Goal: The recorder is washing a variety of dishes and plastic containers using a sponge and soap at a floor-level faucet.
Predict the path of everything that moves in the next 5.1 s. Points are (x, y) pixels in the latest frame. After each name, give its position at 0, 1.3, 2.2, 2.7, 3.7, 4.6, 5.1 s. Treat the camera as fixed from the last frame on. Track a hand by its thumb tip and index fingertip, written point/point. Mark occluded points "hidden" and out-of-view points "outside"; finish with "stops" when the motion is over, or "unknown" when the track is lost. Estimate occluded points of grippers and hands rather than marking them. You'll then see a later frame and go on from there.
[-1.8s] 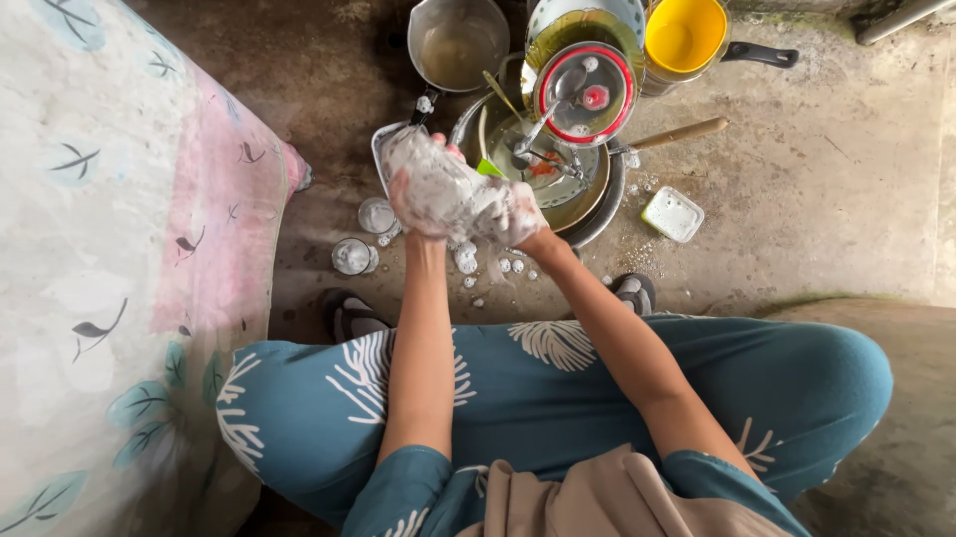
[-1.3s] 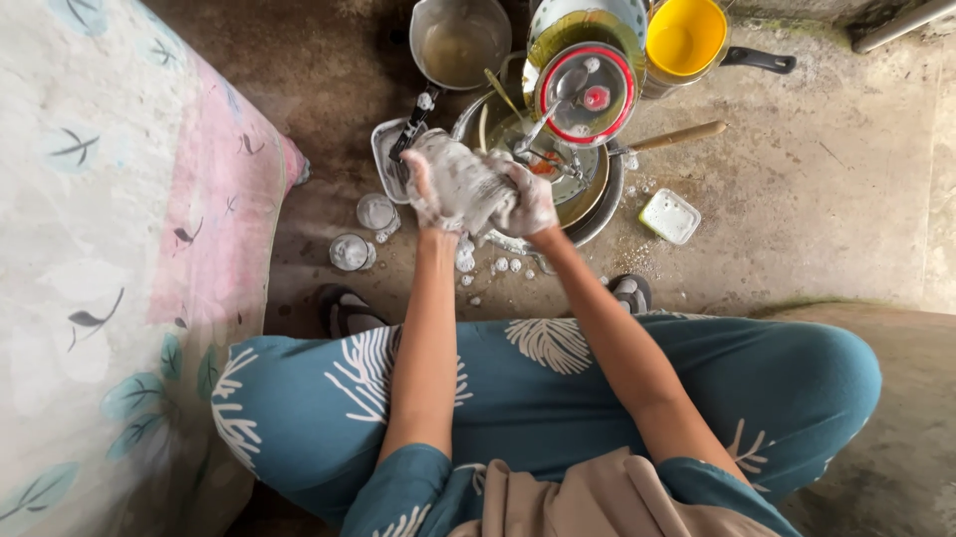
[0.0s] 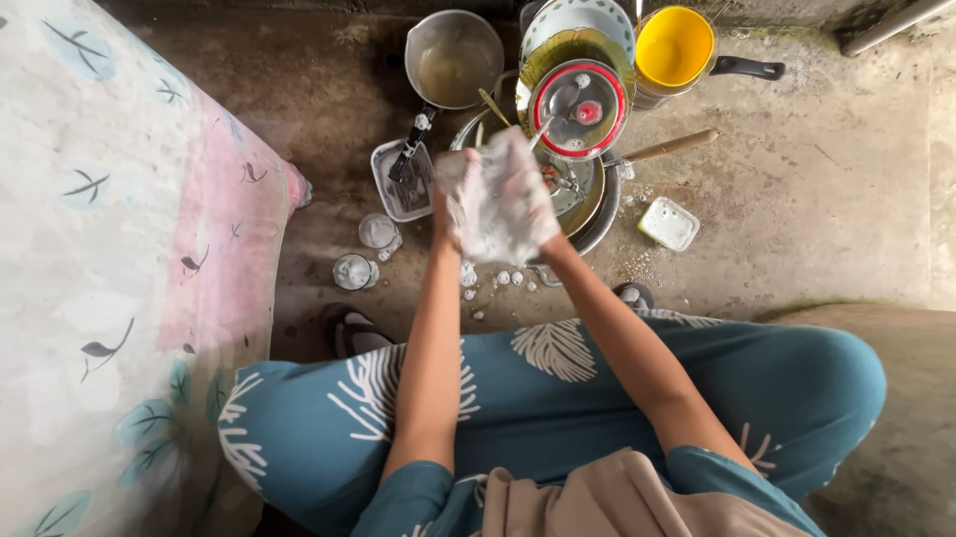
clear glass mug: (484, 201) (477, 174) (496, 185) (495, 179) (479, 151) (510, 240) (521, 242)
soapy dishwashing sponge cloth: (508, 186) (536, 196) (514, 174) (541, 195) (538, 181) (515, 157) (514, 168)
left hand: (471, 157)/(495, 157) (428, 159)/(460, 157) (470, 177)/(482, 170) (457, 163)/(473, 152) (443, 150)/(468, 138) (522, 218)/(519, 193) (522, 230)/(521, 205)
right hand: (509, 182)/(493, 146) (514, 187)/(519, 173) (502, 170)/(514, 151) (531, 170)/(507, 158) (525, 189)/(538, 177) (504, 180)/(499, 166) (492, 190)/(498, 173)

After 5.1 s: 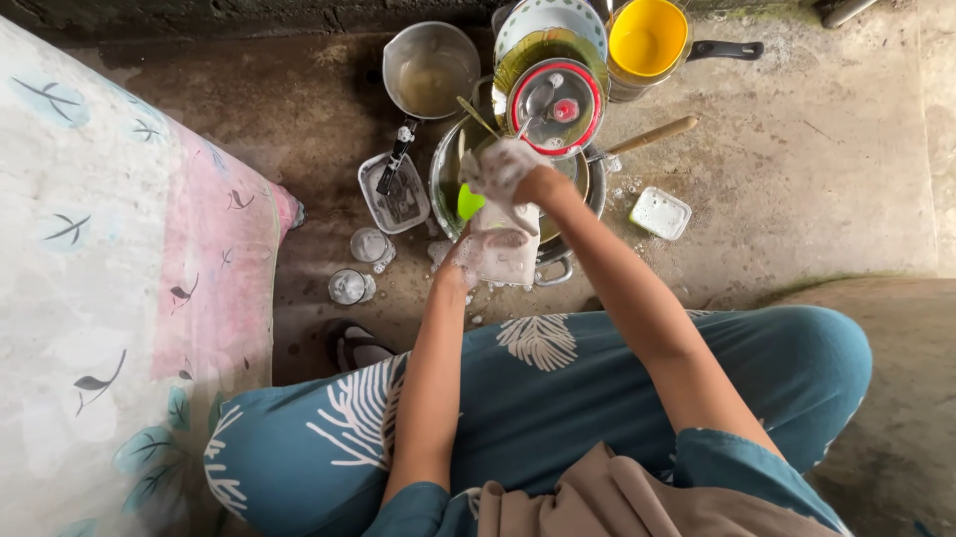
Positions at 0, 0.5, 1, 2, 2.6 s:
clear glass mug: (506, 243) (498, 226) (473, 190) (423, 179) (427, 175)
soapy dishwashing sponge cloth: (494, 170) (497, 170) (515, 156) (475, 177) (464, 207)
left hand: (506, 232)/(505, 206) (479, 213)/(489, 205) (503, 210)/(484, 180) (457, 189)/(429, 172) (440, 182)/(443, 173)
right hand: (473, 194)/(479, 176) (499, 152)/(497, 128) (491, 160)/(497, 146) (458, 170)/(467, 147) (452, 195)/(453, 160)

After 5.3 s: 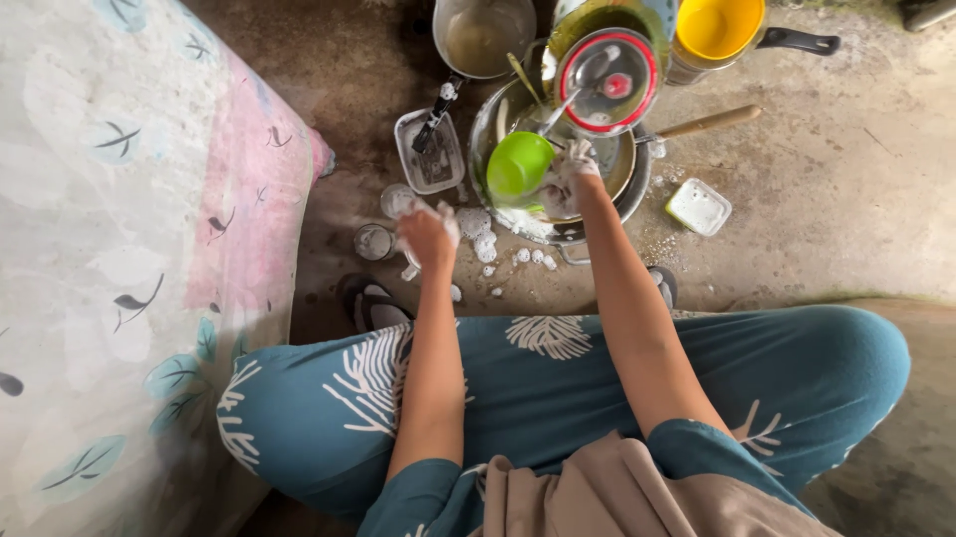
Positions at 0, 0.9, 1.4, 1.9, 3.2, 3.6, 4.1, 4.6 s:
soapy dishwashing sponge cloth: (568, 170) (604, 178) (594, 169) (564, 140) (564, 169) (562, 151) (530, 192) (548, 187)
lime green plastic bowl: (520, 164) (573, 149) (555, 143) (520, 153) (537, 171) (544, 166) (527, 158) (533, 161)
left hand: (448, 204)/(434, 219) (523, 163)/(506, 154) (517, 153)/(516, 154) (494, 151)/(505, 156) (497, 155)/(503, 136) (502, 153)/(503, 139) (497, 146)/(504, 140) (532, 164)/(509, 124)
right hand: (554, 156)/(555, 160) (586, 157)/(588, 150) (581, 158)/(570, 156) (534, 166)/(569, 107) (534, 205)/(529, 185) (513, 186)/(505, 173) (504, 193)/(506, 196) (525, 178)/(541, 162)

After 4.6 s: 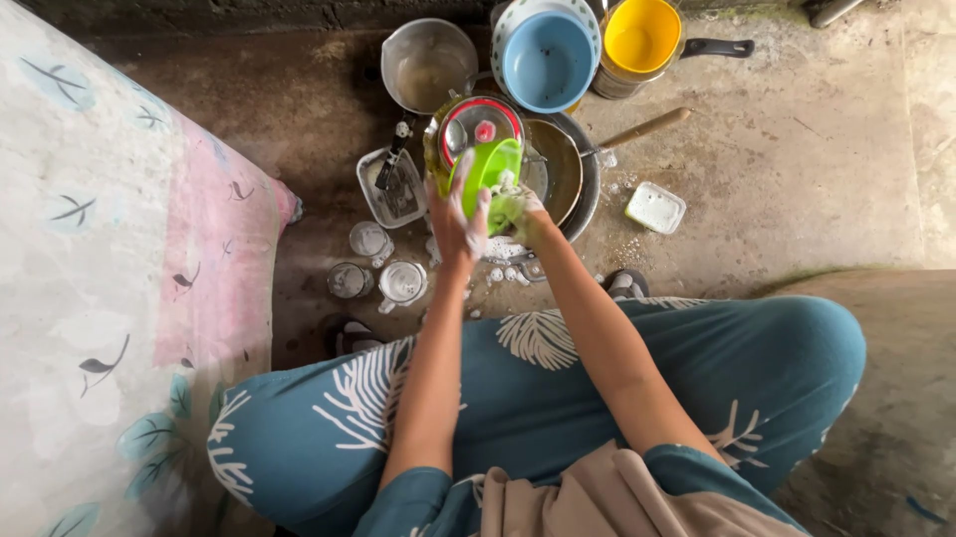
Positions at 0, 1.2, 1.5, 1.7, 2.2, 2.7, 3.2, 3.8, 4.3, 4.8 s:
soapy dishwashing sponge cloth: (511, 204) (526, 171) (543, 163) (540, 171) (539, 183) (540, 169) (500, 179) (511, 196) (519, 166) (486, 184)
lime green plastic bowl: (488, 182) (500, 214) (506, 149) (515, 166) (507, 175) (516, 215) (498, 174) (484, 168) (479, 183) (449, 178)
left hand: (487, 185)/(461, 150) (472, 188)/(482, 170) (485, 177)/(475, 138) (486, 173)/(486, 136) (476, 194)/(482, 148) (488, 210)/(488, 174) (454, 180)/(455, 150) (484, 183)/(474, 152) (422, 168)/(428, 158) (402, 178)/(431, 176)
right hand: (487, 198)/(501, 182) (543, 136)/(527, 136) (539, 144)/(531, 144) (541, 157)/(530, 159) (529, 165)/(529, 163) (537, 163)/(529, 153) (503, 203)/(507, 165) (492, 186)/(477, 179) (498, 149)/(516, 140) (466, 182)/(458, 160)

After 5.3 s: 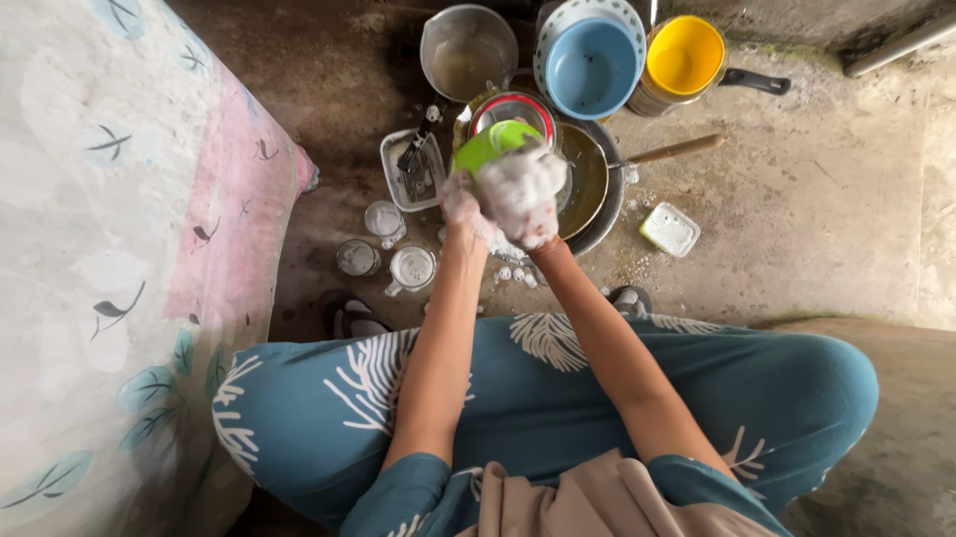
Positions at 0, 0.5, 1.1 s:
soapy dishwashing sponge cloth: (520, 179) (536, 166) (521, 150)
lime green plastic bowl: (493, 157) (493, 174) (514, 191)
left hand: (451, 171)/(469, 168) (450, 173)/(464, 156) (489, 160)/(497, 151)
right hand: (499, 187)/(485, 165) (509, 170)/(502, 151) (494, 183)/(489, 147)

